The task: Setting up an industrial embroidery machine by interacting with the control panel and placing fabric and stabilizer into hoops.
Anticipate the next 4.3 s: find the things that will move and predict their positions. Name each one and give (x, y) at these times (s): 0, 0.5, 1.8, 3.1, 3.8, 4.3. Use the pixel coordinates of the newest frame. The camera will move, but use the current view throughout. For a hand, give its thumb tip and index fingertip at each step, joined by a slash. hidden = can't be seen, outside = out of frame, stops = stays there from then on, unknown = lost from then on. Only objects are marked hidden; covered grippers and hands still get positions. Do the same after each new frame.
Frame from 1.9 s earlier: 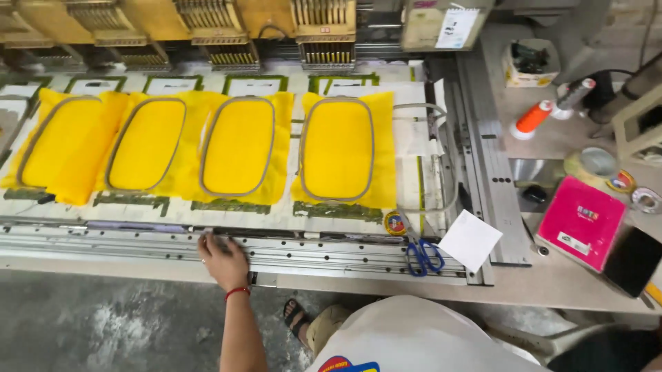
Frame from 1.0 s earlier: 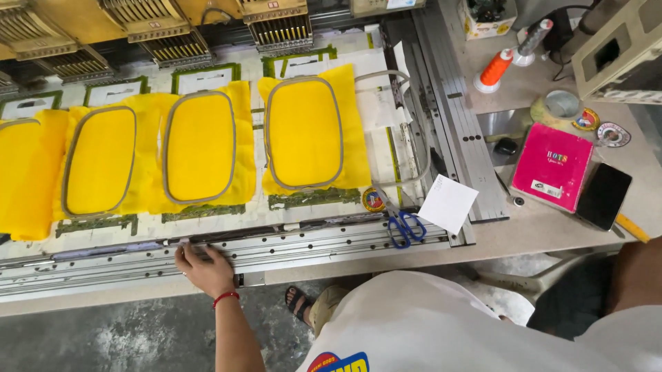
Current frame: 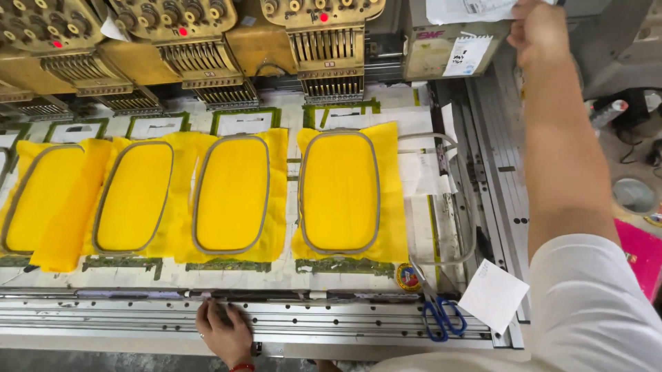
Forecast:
round yellow-rimmed embroidered patch: (410, 277) (410, 277) (403, 277) (476, 210) (494, 240) (486, 241)
round yellow-rimmed embroidered patch: outside outside outside hidden (506, 239) (495, 240)
left hand: (227, 305)/(211, 301) (222, 306)/(209, 302) (392, 275)/(383, 257) (468, 221)/(462, 209) (478, 249)/(486, 234) (471, 244)/(472, 235)

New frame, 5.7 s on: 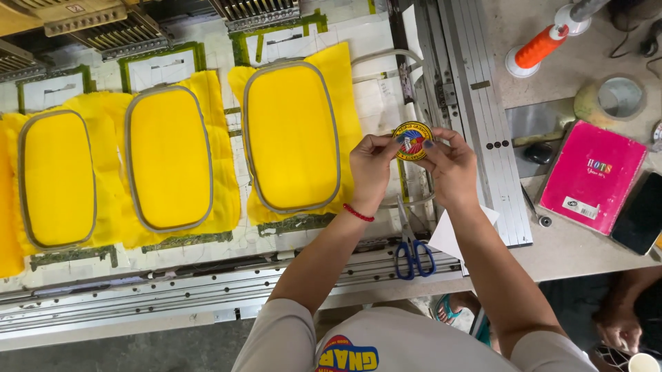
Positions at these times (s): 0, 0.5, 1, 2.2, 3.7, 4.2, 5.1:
round yellow-rimmed embroidered patch: (412, 141) (434, 86) hidden hidden hidden hidden hidden
round yellow-rimmed embroidered patch: (414, 139) (436, 84) hidden hidden hidden hidden hidden
round white embroidered patch: (657, 135) (657, 135) hidden (593, 142) hidden hidden hidden
left hand: (397, 139)/(393, 141) (372, 150)/(364, 141) (288, 216)/(275, 204) (306, 260)/(304, 249) outside outside outside
right hand: (431, 138)/(432, 132) (440, 97)/(442, 89) unknown

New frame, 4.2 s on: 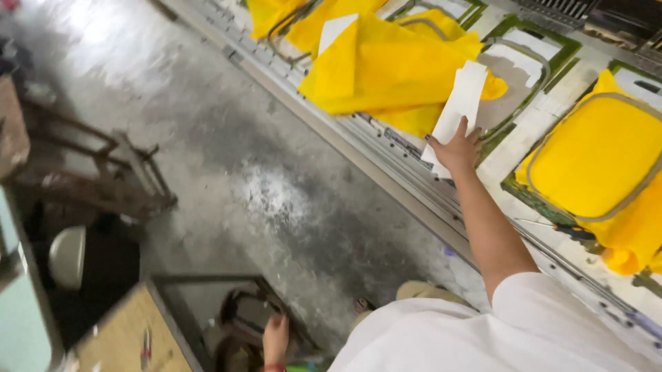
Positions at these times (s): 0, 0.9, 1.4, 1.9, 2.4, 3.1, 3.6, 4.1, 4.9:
stack of narrow white stabilizer strips: (457, 116) (525, 147) (525, 147) (525, 147) (525, 147) (578, 140) (597, 197) stops
stack of wide white stabilizer sheets: (337, 31) (340, 22) outside outside outside (464, 144) (464, 147) (470, 119) (412, 40)
loose yellow fabric piece: (388, 70) (389, 81) (343, 38) (313, 53) stops
left hand: (295, 318)/(288, 311) (346, 58)/(333, 42) outside outside outside (447, 114)/(466, 100) (455, 139)/(461, 120) (451, 107)/(451, 109) (389, 65)/(390, 51)
right hand: (429, 138)/(467, 117) (411, 134)/(425, 103) (312, 46)/(309, 23) (398, 73)/(405, 69) (447, 105)/(456, 99) (547, 189)/(590, 158) (472, 170)/(481, 179) (465, 148)/(469, 162) (498, 121)/(501, 124)

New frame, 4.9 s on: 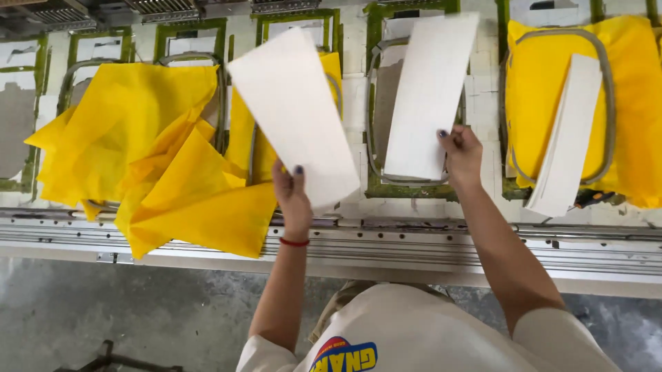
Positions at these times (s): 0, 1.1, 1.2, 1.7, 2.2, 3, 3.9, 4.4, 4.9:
stack of wide white stabilizer sheets: (295, 119) (285, 155) stops
white stabilizer sheet: (430, 96) (398, 115) (398, 114) (394, 108) (394, 109) (390, 100) stops
white stabilizer sheet: hidden hidden hidden hidden hidden hidden (362, 98) (392, 144) (363, 148)
left hand: (299, 168)/(285, 152) (344, 197)/(340, 176) (347, 198)/(344, 177) (353, 201)/(351, 181) (313, 186)/(267, 173) (285, 190)/(273, 190) (335, 151)/(330, 147) (370, 163)/(368, 157) (354, 183)/(339, 165)
right hand: (439, 134)/(443, 134) (418, 136)/(424, 124) (417, 137)/(423, 124) (409, 130)/(417, 117) (415, 129)/(425, 117) (492, 182)/(486, 176) (481, 182)/(477, 178) (433, 179)/(430, 165) (395, 180)/(400, 184)

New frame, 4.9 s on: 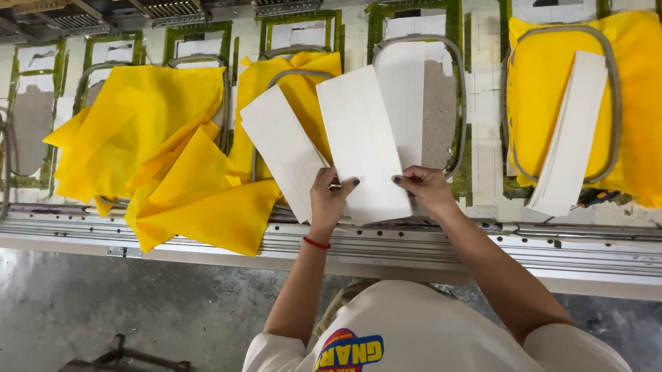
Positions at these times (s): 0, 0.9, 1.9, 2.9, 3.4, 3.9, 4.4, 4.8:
white stabilizer sheet: (363, 145) (429, 107) stops
left hand: (354, 179)/(339, 162) (346, 178)/(345, 166) (371, 171)/(369, 160) (415, 132)/(408, 109) (415, 127)/(414, 104) (414, 124)/(414, 101) (418, 128)/(412, 104) (371, 168)/(365, 151)
right hand: (395, 177)/(401, 181) (449, 131)/(456, 120) (464, 173)/(471, 156) (464, 174)/(460, 165) (460, 172)/(457, 160) (459, 172)/(453, 158) (463, 169)/(458, 161) (473, 173)/(467, 162)

